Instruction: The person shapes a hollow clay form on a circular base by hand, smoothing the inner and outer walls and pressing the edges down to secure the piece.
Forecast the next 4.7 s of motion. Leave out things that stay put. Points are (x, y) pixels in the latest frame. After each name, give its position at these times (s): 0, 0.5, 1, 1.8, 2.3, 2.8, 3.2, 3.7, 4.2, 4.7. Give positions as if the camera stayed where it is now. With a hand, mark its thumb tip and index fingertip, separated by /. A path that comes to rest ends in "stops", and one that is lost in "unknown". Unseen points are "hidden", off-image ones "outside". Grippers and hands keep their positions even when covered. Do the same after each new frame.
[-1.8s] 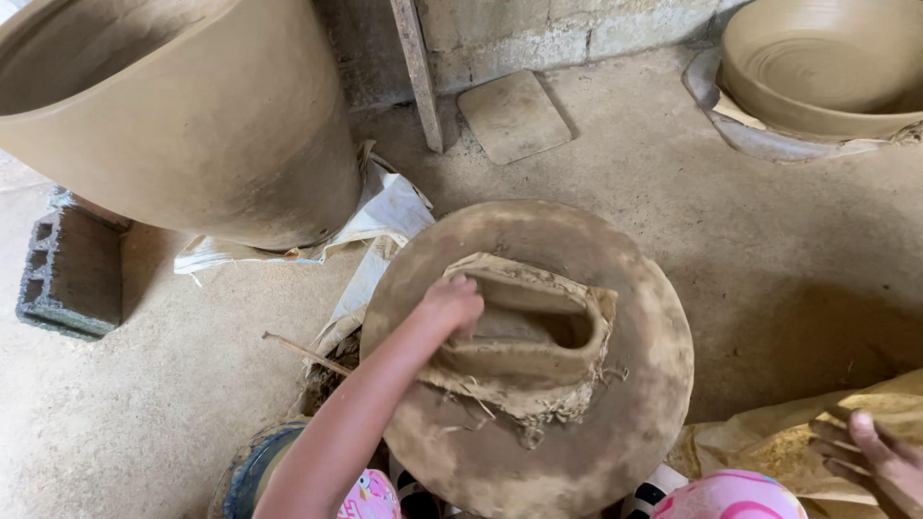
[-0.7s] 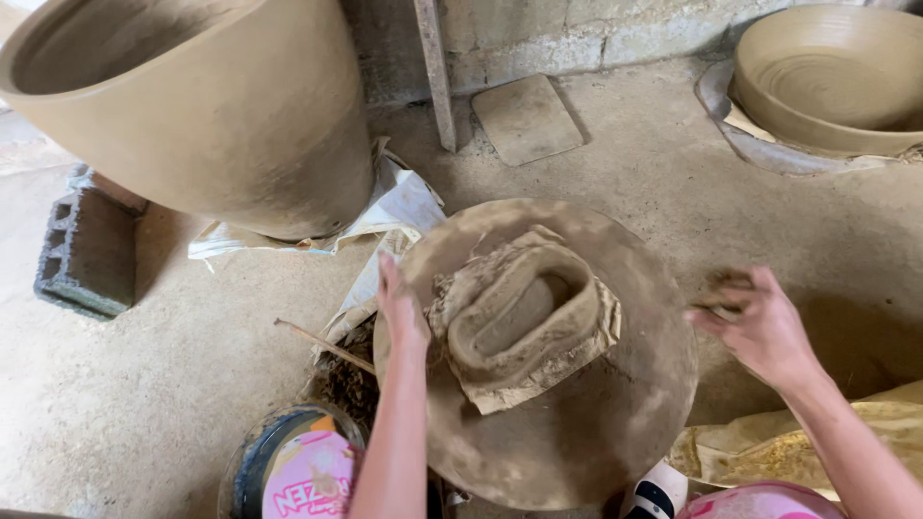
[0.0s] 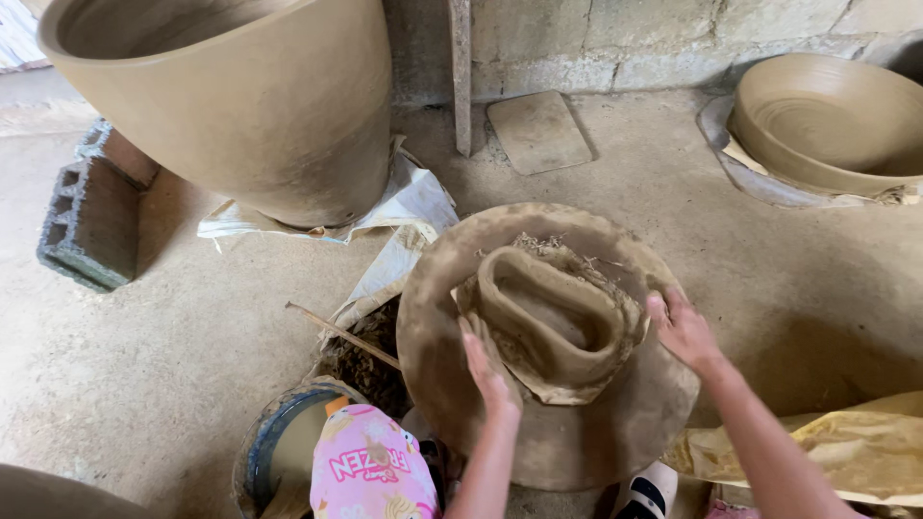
left hand: (467, 335)/(459, 316) (476, 354)/(469, 333) (478, 341)/(482, 323) (546, 386)/(556, 378) (576, 339)/(540, 293) (494, 333)/(492, 312) (495, 336)/(496, 315) (499, 343)/(492, 322) (532, 244)/(526, 254) (627, 354)/(560, 306)
right hand: (651, 296)/(658, 278) (617, 393)/(656, 370) (676, 377)/(646, 337) (597, 350)/(590, 329) (622, 336)/(612, 304) (602, 327)/(590, 297) (606, 363)/(592, 333) (590, 391)/(586, 362) (669, 355)/(670, 345) (622, 295)/(623, 271)

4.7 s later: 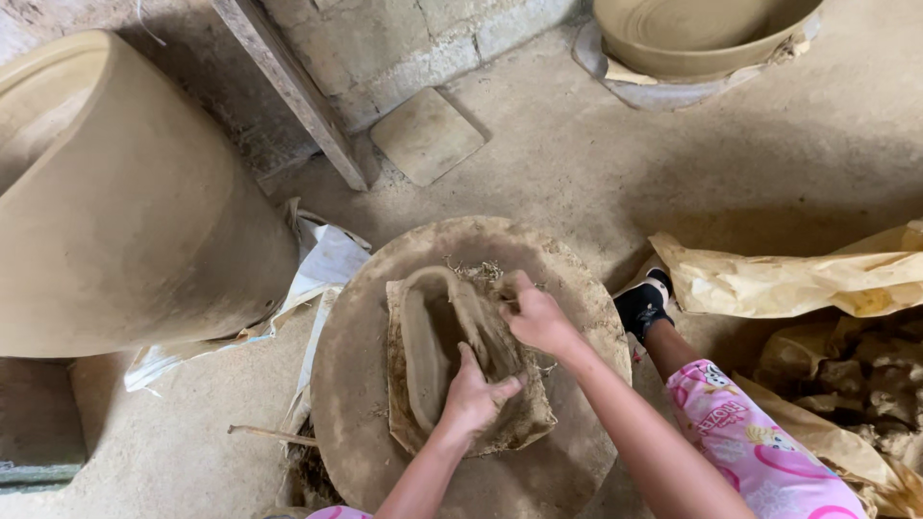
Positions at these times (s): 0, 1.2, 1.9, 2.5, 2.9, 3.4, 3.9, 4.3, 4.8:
left hand: (528, 377)/(458, 342) (494, 403)/(479, 361) (506, 425)/(477, 378) (495, 420)/(487, 392) (506, 409)/(487, 368) (511, 410)/(491, 365) (486, 401)/(458, 357) (458, 372)/(441, 330) (458, 360)/(460, 323)
right hand: (508, 310)/(503, 283) (531, 356)/(492, 332) (531, 342)/(505, 314) (532, 357)/(514, 339) (537, 395)/(510, 353) (551, 387)/(526, 345) (486, 300)/(467, 286) (481, 295)/(461, 287) (499, 318)/(472, 302)

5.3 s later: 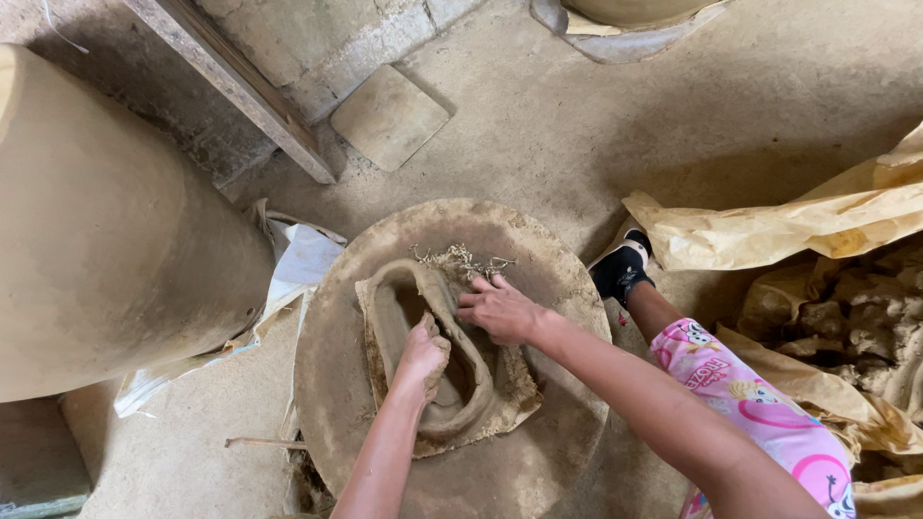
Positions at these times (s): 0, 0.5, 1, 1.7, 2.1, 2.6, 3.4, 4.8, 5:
left hand: (442, 344)/(442, 311) (424, 381)/(397, 330) (421, 356)/(406, 324) (393, 307)/(409, 302) (399, 300)/(415, 296) (391, 300)/(407, 297) (400, 293)/(424, 291) (434, 324)/(452, 325) (435, 318)/(445, 325)
right hand: (500, 314)/(457, 311) (515, 355)/(488, 335) (527, 450)/(487, 420) (451, 285)/(438, 272) (458, 308)/(433, 297) (486, 324)/(475, 312) (467, 316)/(451, 314) (479, 328)/(453, 303) (512, 357)/(473, 330)

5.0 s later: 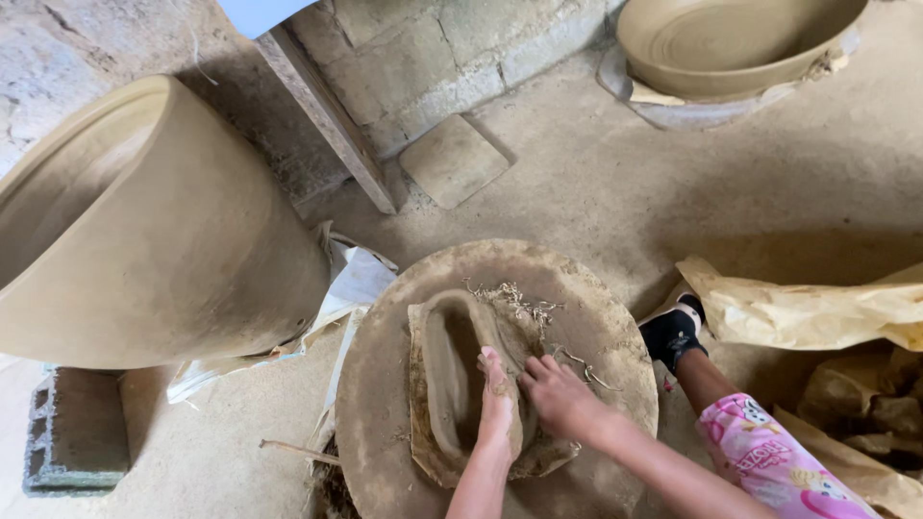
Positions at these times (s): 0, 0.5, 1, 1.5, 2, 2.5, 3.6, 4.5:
left hand: (489, 350)/(493, 358) (525, 443)/(520, 436) (523, 454)/(522, 433) (516, 444)/(514, 414) (514, 452)/(512, 435) (517, 459)/(496, 398) (473, 454)/(404, 421) (505, 396)/(498, 391)
right hand: (557, 400)/(520, 367) (550, 387)/(529, 373) (549, 370)/(516, 341) (574, 430)/(553, 405) (538, 362)/(512, 345) (563, 428)/(538, 398) (570, 414)/(540, 380) (566, 404)/(573, 401)

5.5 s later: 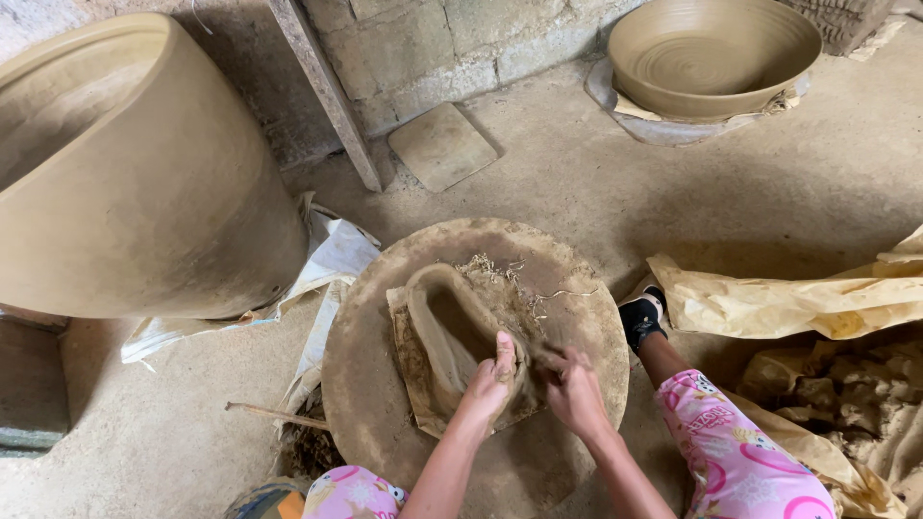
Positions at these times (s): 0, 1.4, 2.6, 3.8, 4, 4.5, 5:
oval hollow clay form on paper backing: (461, 336) (469, 339) (463, 347) (454, 347) (450, 355) (456, 341) (463, 344)
left hand: (504, 333)/(507, 386) (514, 335)/(508, 389) (467, 325)/(471, 347) (368, 331)/(390, 326) (368, 347)/(385, 341) (451, 413)/(416, 386) (458, 415)/(432, 391)
right hand: (549, 375)/(535, 353) (575, 358)/(532, 323) (528, 304)/(502, 289) (540, 391)/(520, 372) (515, 432)/(511, 414) (517, 306)/(546, 265) (468, 264)/(452, 249)

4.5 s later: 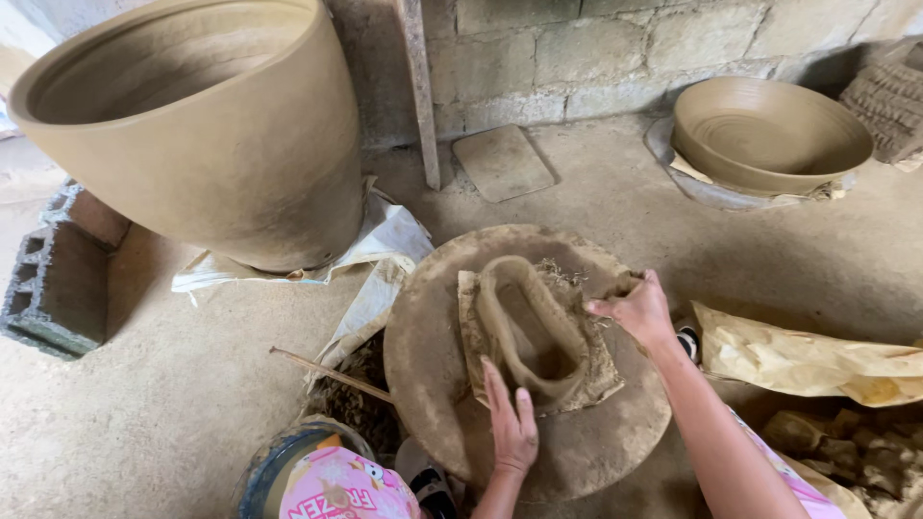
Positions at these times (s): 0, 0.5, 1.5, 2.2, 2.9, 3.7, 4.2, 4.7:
left hand: (523, 390)/(487, 362) (527, 394)/(497, 371) (525, 312)/(530, 312) (522, 314)/(538, 296) (511, 288)/(530, 238) (453, 309)/(432, 309) (492, 368)/(458, 355) (514, 383)/(484, 360)
right hand: (590, 309)/(622, 279) (542, 267)/(529, 250) (565, 329)/(560, 311) (580, 323)/(570, 296) (583, 302)/(571, 294) (552, 298)/(530, 288) (571, 300)/(547, 296) (598, 312)/(582, 309)

